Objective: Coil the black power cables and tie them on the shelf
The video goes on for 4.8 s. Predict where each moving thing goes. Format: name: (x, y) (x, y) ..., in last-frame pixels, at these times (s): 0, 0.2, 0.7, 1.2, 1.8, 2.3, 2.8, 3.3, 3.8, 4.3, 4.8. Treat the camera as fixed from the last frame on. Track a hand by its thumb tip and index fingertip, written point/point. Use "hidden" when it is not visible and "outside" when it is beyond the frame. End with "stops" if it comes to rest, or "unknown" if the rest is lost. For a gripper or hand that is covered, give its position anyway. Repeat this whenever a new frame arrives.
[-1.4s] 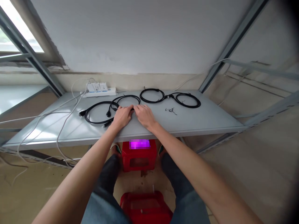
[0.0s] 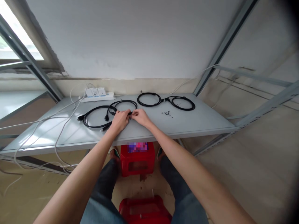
coiled black power cable: (123, 108) (124, 108) (124, 108) (124, 107) (125, 107) (124, 106) (124, 106) (131, 107) (136, 108) (133, 107) (125, 106)
black twist tie: hidden hidden hidden hidden hidden (136, 111) (158, 96) (170, 107) (164, 110) stops
left hand: (129, 116)/(131, 115) (129, 116)/(131, 115) (128, 117)/(133, 116) (129, 115)/(132, 114) (130, 114)/(132, 114) (130, 114)/(130, 115) (132, 114)/(129, 116) (135, 114)/(132, 117) (138, 115)/(134, 120) (133, 115)/(132, 117) (124, 116)/(125, 110)
right hand: (131, 117)/(132, 118) (133, 117)/(132, 118) (133, 118)/(130, 117) (131, 112)/(131, 118) (132, 112)/(132, 116) (138, 110)/(136, 111) (158, 97)/(156, 100) (174, 109)/(173, 110) (172, 112)/(170, 112) (175, 114)/(171, 112) (175, 114)/(171, 113)

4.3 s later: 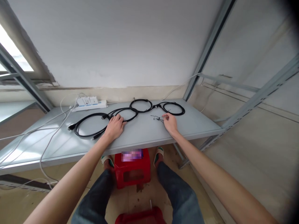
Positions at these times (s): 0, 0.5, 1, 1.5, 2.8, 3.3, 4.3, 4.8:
coiled black power cable: (123, 114) (116, 114) (114, 114) stops
coiled black power cable: (141, 106) (141, 106) (141, 106) (141, 105) (117, 113) stops
left hand: (125, 122)/(124, 124) (116, 123)/(117, 117) (121, 122)/(124, 115) (120, 120)/(124, 114) (120, 121)/(123, 113) (118, 121)/(121, 120) (113, 120)/(117, 122) (118, 120)/(120, 120)
right hand: (166, 119)/(162, 117) (165, 119)/(162, 118) (157, 111)/(152, 109) (140, 115)/(135, 112) (132, 119)/(125, 118) (127, 119)/(126, 117) (131, 119)/(127, 118) (134, 118)/(130, 118)

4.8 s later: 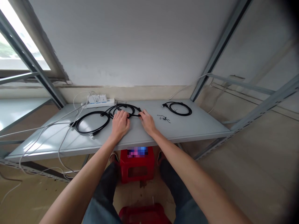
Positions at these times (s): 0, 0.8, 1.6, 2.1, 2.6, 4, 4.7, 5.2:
left hand: (126, 118)/(129, 118) (136, 121)/(133, 120) (135, 122)/(131, 123) stops
right hand: (141, 116)/(137, 116) (139, 119)/(134, 120) (139, 117)/(136, 119) (137, 118)/(136, 119) (137, 118)/(137, 122) (137, 117)/(137, 120) (136, 120)/(136, 123) (134, 117)/(137, 122)

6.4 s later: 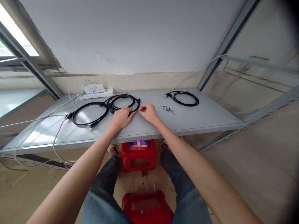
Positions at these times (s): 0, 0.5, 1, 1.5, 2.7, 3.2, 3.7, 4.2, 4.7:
right hand: (140, 111)/(139, 112) (136, 111)/(136, 113) (135, 110)/(136, 114) (131, 110)/(136, 113) (137, 112)/(138, 112) (138, 109)/(137, 109) stops

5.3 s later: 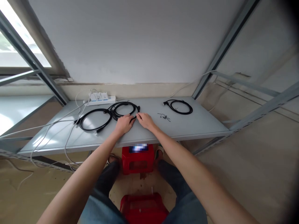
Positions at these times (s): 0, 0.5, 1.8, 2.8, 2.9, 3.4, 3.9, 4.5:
black twist tie: hidden hidden hidden hidden (139, 112) (148, 111) (163, 113) hidden
right hand: (137, 114)/(138, 120) (141, 110)/(139, 119) (138, 118)/(137, 120) (139, 116)/(138, 118) (140, 114)/(139, 116) (150, 111)/(149, 113) (169, 114)/(166, 114) (152, 124)/(146, 123)

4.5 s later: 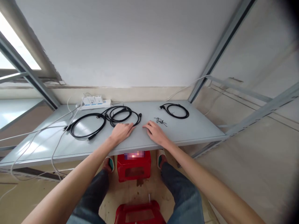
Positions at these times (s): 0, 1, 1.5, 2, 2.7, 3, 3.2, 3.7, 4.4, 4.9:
coiled black power cable: (125, 118) (142, 104) (143, 107) stops
coiled black power cable: (177, 111) (177, 111) (177, 111) (178, 111) (185, 112) (182, 95) (157, 96) (125, 113) (125, 116) (122, 118)
left hand: (134, 128)/(131, 128) (151, 108)/(148, 108) (139, 116)/(139, 111) (124, 121)/(124, 115) (124, 122)/(123, 116) (124, 122)/(124, 116) (122, 122)/(124, 116) (122, 124)/(123, 117) (122, 126)/(126, 128) (129, 128)/(131, 125)
right hand: (148, 129)/(142, 128) (149, 129)/(145, 127) (151, 128)/(145, 125) (168, 112)/(171, 106) (180, 112)/(181, 112) (177, 94)/(177, 93) (153, 99)/(151, 100) (128, 117)/(124, 117) (143, 119)/(139, 117) (133, 127)/(130, 124)

